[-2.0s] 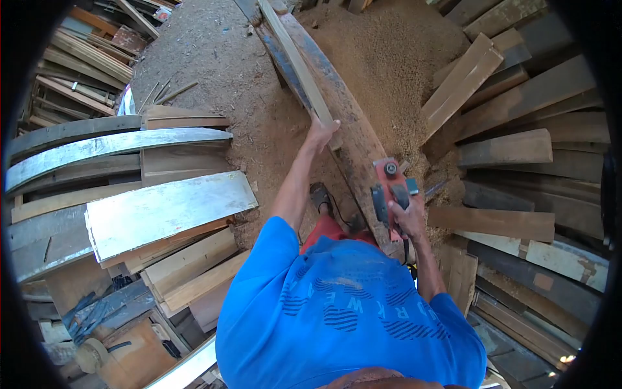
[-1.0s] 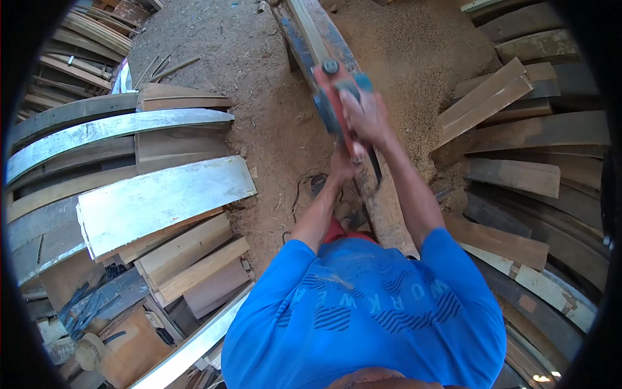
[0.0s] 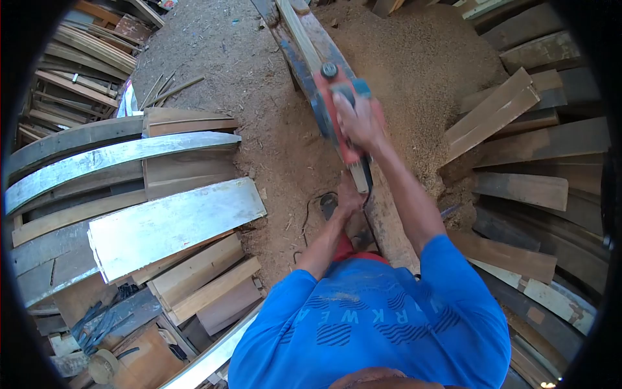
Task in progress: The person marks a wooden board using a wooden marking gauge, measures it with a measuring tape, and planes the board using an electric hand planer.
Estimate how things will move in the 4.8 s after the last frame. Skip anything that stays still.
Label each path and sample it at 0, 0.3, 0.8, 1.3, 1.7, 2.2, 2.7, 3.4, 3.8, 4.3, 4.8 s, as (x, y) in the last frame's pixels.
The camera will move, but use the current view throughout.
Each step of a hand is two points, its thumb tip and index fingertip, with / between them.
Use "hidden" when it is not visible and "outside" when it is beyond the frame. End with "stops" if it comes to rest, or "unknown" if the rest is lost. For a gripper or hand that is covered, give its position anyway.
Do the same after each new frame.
red and teal electric hand planer: (340, 107) (320, 66) (375, 222) (330, 92) (298, 32) (353, 156) (347, 136) (300, 29) (361, 163) (347, 136) (290, 15)
long pale wooden board: (318, 66) (337, 120) (341, 122) (307, 49) (318, 74) (329, 95) (319, 74) (318, 74) (324, 82) (317, 71) (307, 60)
right hand: (336, 97)/(337, 110) (315, 48)/(318, 64) (377, 241)/(376, 231) (328, 85)/(331, 97) (289, 13)/(295, 29) (356, 157)/(354, 161) (347, 135)/(350, 142) (289, 12)/(295, 25) (362, 169)/(363, 175) (347, 136)/(348, 141) outside/(283, 7)

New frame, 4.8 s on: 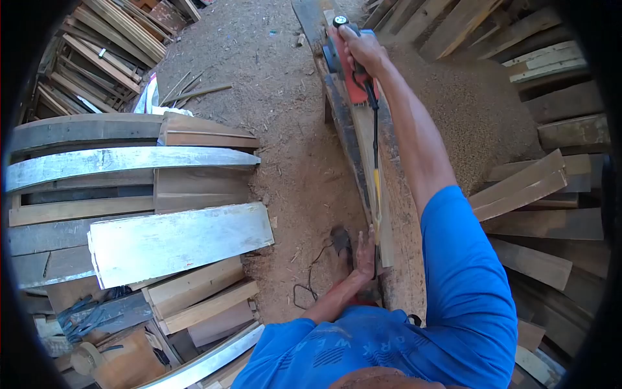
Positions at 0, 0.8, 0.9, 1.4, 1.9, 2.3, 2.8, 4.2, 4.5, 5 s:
red and teal electric hand planer: (349, 56) (393, 303) (393, 299) (396, 218) (389, 215) (356, 75) (352, 48) (402, 212) (438, 293) (419, 293)
long pale wooden board: (363, 124) (386, 203) (386, 203) (386, 203) (386, 203) (367, 137) (368, 118) (377, 135) (386, 166) (415, 318)
left hand: (383, 253)/(372, 226) (367, 263)/(362, 244) (367, 280)/(364, 259) (361, 292)/(360, 284) (350, 241)/(355, 235) (384, 204)/(369, 189) (387, 205)/(367, 189) (338, 238)/(331, 227) (394, 227)/(376, 207) (379, 321)/(395, 277)
right hand: (339, 30)/(343, 44) (394, 320)/(395, 306) (395, 314)/(395, 299) (398, 210)/(391, 226) (390, 220)/(385, 221) (352, 52)/(354, 74) (345, 22)/(346, 38) (409, 210)/(408, 224) (437, 300)/(434, 300) (415, 289)/(413, 295)

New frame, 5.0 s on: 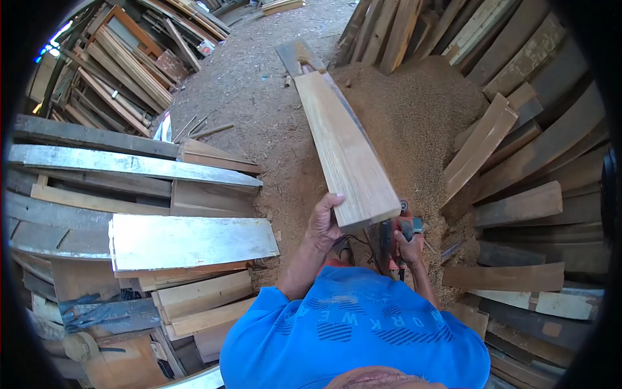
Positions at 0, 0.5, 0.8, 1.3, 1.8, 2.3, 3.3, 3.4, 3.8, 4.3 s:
red and teal electric hand planer: (402, 236) (401, 235) (401, 235) (400, 231) (401, 230) (403, 229) (351, 172) (341, 145) (354, 181) (343, 150)
long pale wooden board: (343, 146) (334, 116) (336, 111) (325, 154) (324, 133) (330, 121) (334, 132) (324, 111) (336, 137) (326, 116)
left hand: (342, 197)/(352, 178) (287, 139)/(335, 118) (286, 134)/(335, 114) (337, 223)/(338, 206) (362, 216)/(348, 197) (363, 194)/(348, 171) (365, 207)/(357, 194) (368, 210)/(357, 193) (367, 208)/(361, 195) (370, 212)/(362, 198)
right hand: (397, 231)/(398, 240) (398, 232)/(400, 237) (399, 233)/(401, 238) (399, 233)/(400, 239) (398, 234)/(399, 239) (402, 227)/(401, 231) (351, 167)/(351, 175) (337, 134)/(342, 149) (354, 178)/(356, 189) (341, 144)/(343, 156)

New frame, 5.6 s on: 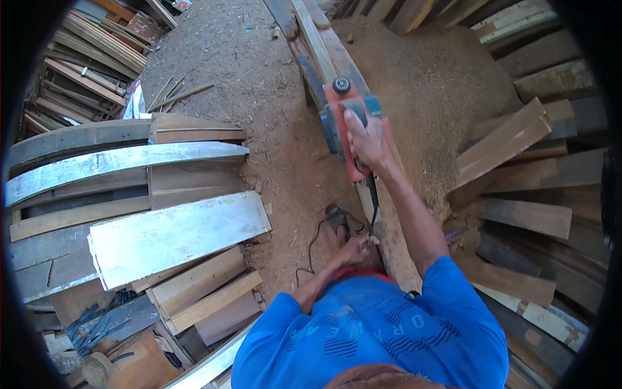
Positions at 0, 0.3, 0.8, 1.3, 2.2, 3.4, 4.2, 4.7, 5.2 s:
red and teal electric hand planer: (351, 124) (319, 39) (340, 97) (387, 246) (300, 6) (383, 228) (420, 216) (409, 236) (405, 238)
long pale wooden board: (328, 74) (328, 74) (328, 74) (328, 74) (311, 37) (353, 133) (353, 126) (385, 199) (410, 213)
left hand: (367, 251)/(374, 242) (341, 214)/(338, 203) (328, 242)/(324, 237) (326, 251)/(314, 251) (354, 132)/(337, 124) (346, 252)/(341, 242) (377, 185)/(355, 170) (360, 242)/(369, 214) (318, 203)/(391, 197)
right hand: (347, 113)/(351, 132) (306, 16)/(313, 34) (334, 79)/(337, 95) (387, 259)/(386, 255) outside/(296, 2) (386, 237)/(383, 232) (422, 214)/(416, 216) (407, 239)/(404, 250) (407, 240)/(404, 248)

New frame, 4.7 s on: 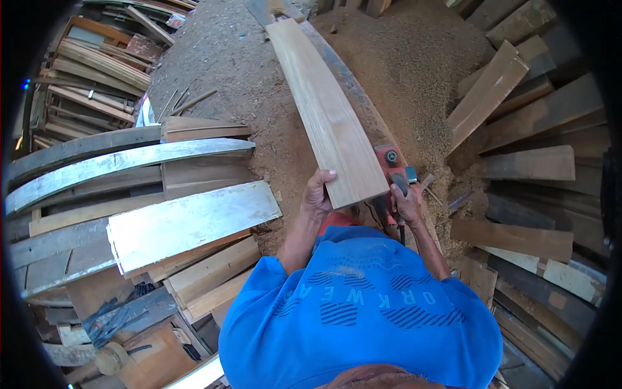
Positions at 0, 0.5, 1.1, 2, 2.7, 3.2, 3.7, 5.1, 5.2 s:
red and teal electric hand planer: (396, 182) (393, 183) (393, 182) (394, 181) (408, 164) (392, 165) (366, 164) (283, 15) (291, 27)
long pale wooden board: (327, 112) (321, 93) (325, 76) (320, 98) (325, 93) (325, 93) (325, 93) (294, 48) (297, 53)
left hand: (334, 175)/(344, 155) (274, 123)/(326, 104) (265, 99)/(320, 72) (355, 175)/(336, 152) (361, 155)/(339, 136) (363, 188)/(344, 157) (365, 191)/(363, 183) (345, 110)/(320, 100) (345, 106)/(323, 97)
right hand: (393, 185)/(394, 197) (393, 185)/(394, 196) (394, 185)/(394, 196) (390, 194)/(392, 190) (407, 178)/(409, 169) (399, 167)/(393, 169) (364, 167)/(366, 171) outside/(273, 7) (275, 9)/(281, 18)

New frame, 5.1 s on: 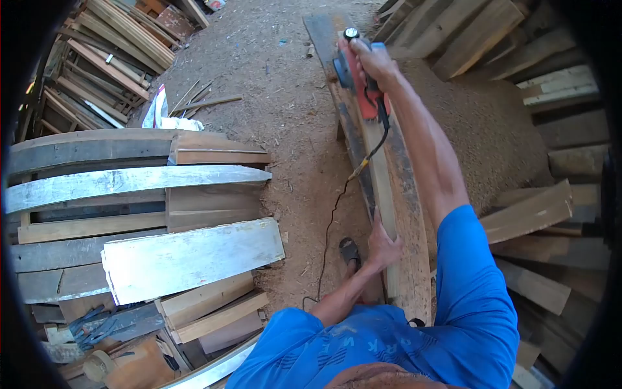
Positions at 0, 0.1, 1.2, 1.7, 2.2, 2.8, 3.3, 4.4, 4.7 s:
red and teal electric hand planer: (361, 70) (371, 99) (399, 248) (427, 290) (413, 297) (412, 303) stops
long pale wooden board: (374, 151) (381, 174) (398, 226) (396, 234) (405, 224) (398, 216) (397, 237) (382, 228) (382, 228)
yellow and black tape measure: hidden hidden hidden hidden (425, 384) (422, 382) outside (425, 300) (426, 300)
left hand: (399, 233)/(375, 207) (402, 233)/(380, 209) (363, 299)/(357, 281) (399, 254)/(381, 233) (395, 253)/(388, 233) (391, 255)/(381, 236) (388, 281)/(382, 264) (376, 270)/(374, 266) (376, 271)/(374, 267)
right hand: (353, 43)/(355, 58) (364, 72)/(366, 88) (406, 262)/(401, 262) (430, 303)/(424, 302) (416, 315)/(412, 307) (407, 369)/(419, 370) (442, 370)/(443, 358) (418, 282)/(418, 266) (419, 282)/(417, 267)

